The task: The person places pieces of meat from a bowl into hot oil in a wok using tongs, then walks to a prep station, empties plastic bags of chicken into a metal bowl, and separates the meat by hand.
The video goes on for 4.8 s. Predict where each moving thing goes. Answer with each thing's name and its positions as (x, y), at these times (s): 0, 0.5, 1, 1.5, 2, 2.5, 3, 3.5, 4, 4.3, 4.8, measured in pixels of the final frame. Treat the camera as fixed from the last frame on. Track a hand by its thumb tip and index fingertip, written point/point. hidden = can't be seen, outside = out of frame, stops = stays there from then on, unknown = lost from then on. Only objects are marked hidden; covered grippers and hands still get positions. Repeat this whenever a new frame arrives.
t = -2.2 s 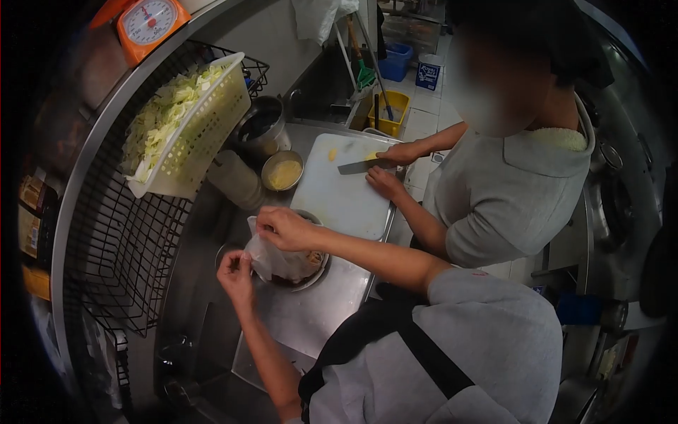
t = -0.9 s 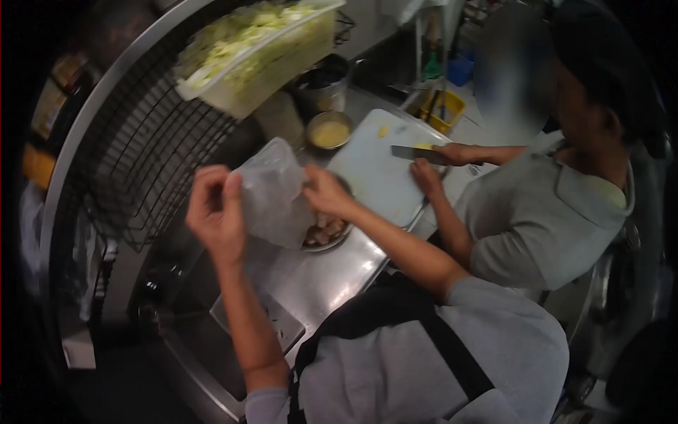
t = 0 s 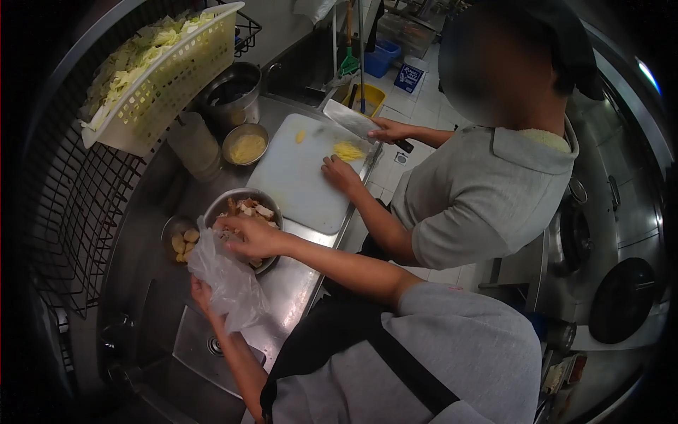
translucent plastic bag: (228, 278) (232, 258) (222, 197) (216, 229) (210, 192) (222, 189) (203, 188) (190, 220) (333, 51) (301, 87) (245, 227)
large metal bowl of chicken: (244, 228) (244, 228) (244, 228) (244, 228) (244, 228) (244, 228) (244, 228) (244, 228) (241, 234) (240, 234) (229, 247)
left hand: (203, 271)/(204, 260) (209, 253)/(215, 241) (238, 255)/(229, 241) (229, 255)/(223, 253) (209, 245)/(207, 251) (209, 235)/(211, 242) (187, 238)/(189, 233) (212, 237)/(209, 227) (256, 283)/(242, 274) (247, 263)/(235, 255) (255, 240)/(244, 220)
right hand: (234, 248)/(220, 220) (241, 241)/(241, 232) (238, 210)/(229, 207) (236, 224)/(233, 224) (236, 199)/(234, 200) (224, 189)/(218, 189) (226, 204)/(223, 192) (222, 213)/(212, 199) (341, 62)/(337, 56) (318, 98)/(306, 94) (253, 219)/(239, 200)

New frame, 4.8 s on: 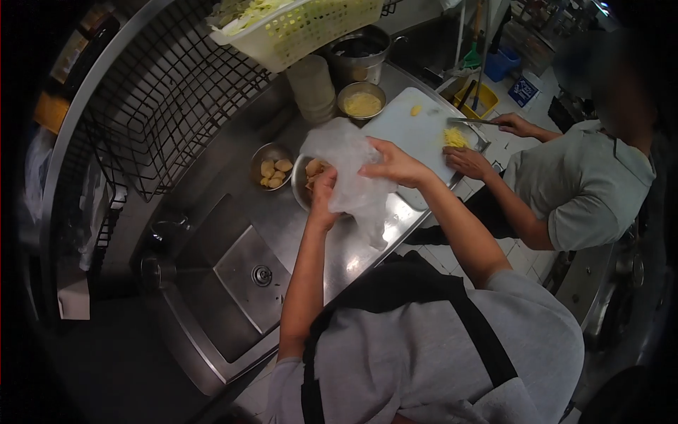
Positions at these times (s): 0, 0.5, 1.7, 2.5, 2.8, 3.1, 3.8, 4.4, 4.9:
translucent plastic bag: (350, 170) (481, 61) hidden hidden hidden hidden hidden hidden hidden
large metal bowl of chicken: (326, 182) (326, 182) (325, 182) (332, 202) stops
curved browned chicken piece: hidden hidden hidden hidden (324, 177) (324, 184) (380, 143) (408, 151) (408, 151)
small browned chicken piece: hidden hidden hidden hidden (308, 221) (308, 225) (378, 161) (417, 168) (417, 168)
left hand: (355, 185)/(350, 163) (306, 234)/(302, 227) (319, 219)/(316, 208) (323, 234)/(304, 221) (321, 232)/(312, 220) (305, 228)/(303, 222) (326, 197)/(327, 186) (305, 208)/(304, 199) (298, 190)/(297, 175)
right hand: (363, 164)/(353, 144) (489, 57)/(504, 55) (408, 236)/(406, 228) (366, 198)/(362, 189) (337, 190)/(331, 181) (346, 181)/(345, 181) (389, 151)/(389, 149) (367, 193)/(361, 181) (324, 198)/(315, 177)

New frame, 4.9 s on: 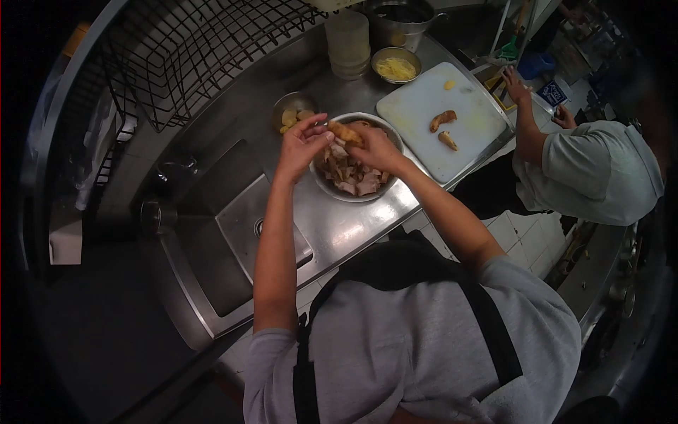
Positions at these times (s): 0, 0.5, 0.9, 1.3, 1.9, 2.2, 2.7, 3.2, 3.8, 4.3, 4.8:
large metal bowl of chicken: (356, 158) (356, 158) (356, 158) (356, 158) (356, 158) (356, 158) (356, 158) (356, 158) (361, 167) (363, 167) (370, 160)
long chicken slice with skin: (344, 132) (445, 118) (453, 125) (453, 125) (453, 125) (453, 125) (453, 125) (453, 125) hidden hidden hidden
pale chicken piece: hidden (346, 140) (328, 149) (316, 163) (337, 145) hidden hidden hidden hidden hidden hidden
brown chicken strip: hidden hidden hidden (344, 135) (363, 130) (413, 105) (444, 118) (444, 118) (444, 118) (444, 118) hidden
left hand: (327, 138)/(327, 123) (351, 150)/(340, 134) (325, 153)/(324, 138) (315, 170)/(314, 158) (357, 157)/(356, 139) (319, 174)/(316, 164) (327, 183)/(315, 168) (331, 160)/(332, 150) (338, 193)/(332, 187) (330, 184)/(327, 167) (348, 165)/(344, 159)
right hand: (351, 151)/(345, 128) (443, 131)/(444, 117) (356, 138)/(355, 127) (356, 145)/(356, 131) (357, 140)/(353, 133) (414, 118)/(417, 103) (379, 184)/(371, 171) (371, 209)/(359, 191) (364, 186)/(358, 180) (355, 178)/(353, 171) (376, 159)/(377, 156)

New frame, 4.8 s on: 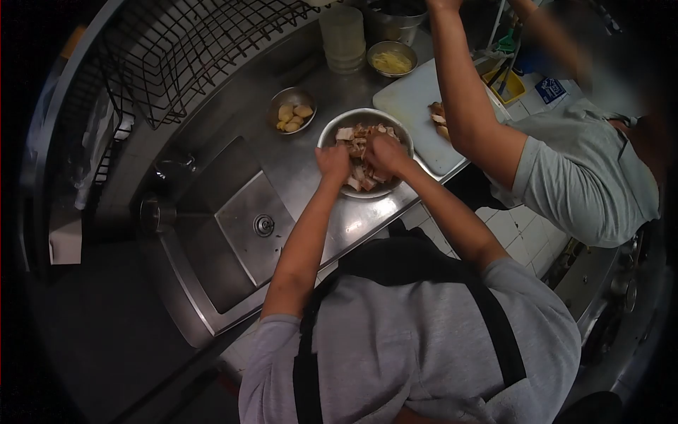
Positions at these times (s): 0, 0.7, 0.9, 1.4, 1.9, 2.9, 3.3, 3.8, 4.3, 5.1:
large metal bowl of chicken: (366, 153) (366, 153) (365, 153) (358, 149) (337, 143) (350, 164) stops
golden chicken chunk: (369, 157) (395, 150) (407, 137) (437, 106) (437, 106) hidden hidden hidden hidden hidden
golden-skinned chicken piece: hidden hidden hidden hidden hidden (366, 152) (374, 144) (438, 116) (442, 117) hidden
pale chicken strip: hidden hidden hidden hidden hidden hidden hidden (325, 164) (327, 177) (312, 179)
left hand: (344, 158)/(341, 152) (381, 157)/(376, 141) (333, 164)/(319, 150) (341, 185)/(338, 171) (319, 181)/(313, 171) (346, 190)/(342, 179) (331, 162)/(331, 152) (320, 165)/(315, 161) (314, 180)/(309, 179) (303, 188)/(299, 186)
right hand: (372, 152)/(373, 148) (393, 130)/(388, 127) (419, 125)/(418, 120) (429, 137)/(435, 124) (421, 160)/(420, 146) (372, 158)/(369, 146) (380, 148)/(380, 141) (443, 125)/(442, 120) (357, 154)/(351, 142) (351, 159)/(346, 147)

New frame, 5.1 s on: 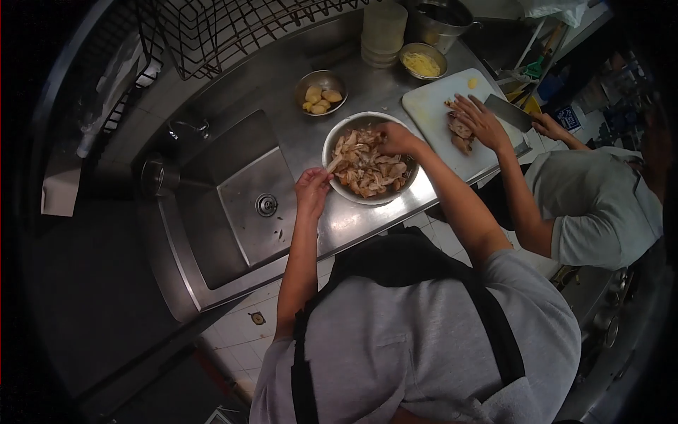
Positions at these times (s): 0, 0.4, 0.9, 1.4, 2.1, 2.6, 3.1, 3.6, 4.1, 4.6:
large metal bowl of chicken: (371, 158) (371, 158) (371, 158) (371, 158) (371, 158) (379, 142) (397, 149) (397, 149) (397, 149) hidden
pale chicken strip: (334, 164) (334, 163) (334, 165) (348, 155) (493, 143) (474, 140) hidden hidden hidden hidden
left hand: (323, 172)/(320, 170) (323, 170)/(319, 168) (324, 172)/(320, 169) (338, 161)/(334, 157) (339, 194)/(327, 183) (376, 183)/(372, 175) (436, 253)/(441, 247) (454, 263)/(452, 259) (503, 251)/(502, 249) (556, 216)/(552, 203)
right hand: (375, 152)/(372, 139) (397, 124)/(396, 119) (394, 139)/(385, 123) (394, 134)/(385, 124) (481, 142)/(491, 135) (460, 182)/(467, 165) (451, 325)/(453, 323) (480, 342)/(480, 340) (528, 320)/(527, 319) (552, 296)/(550, 295)

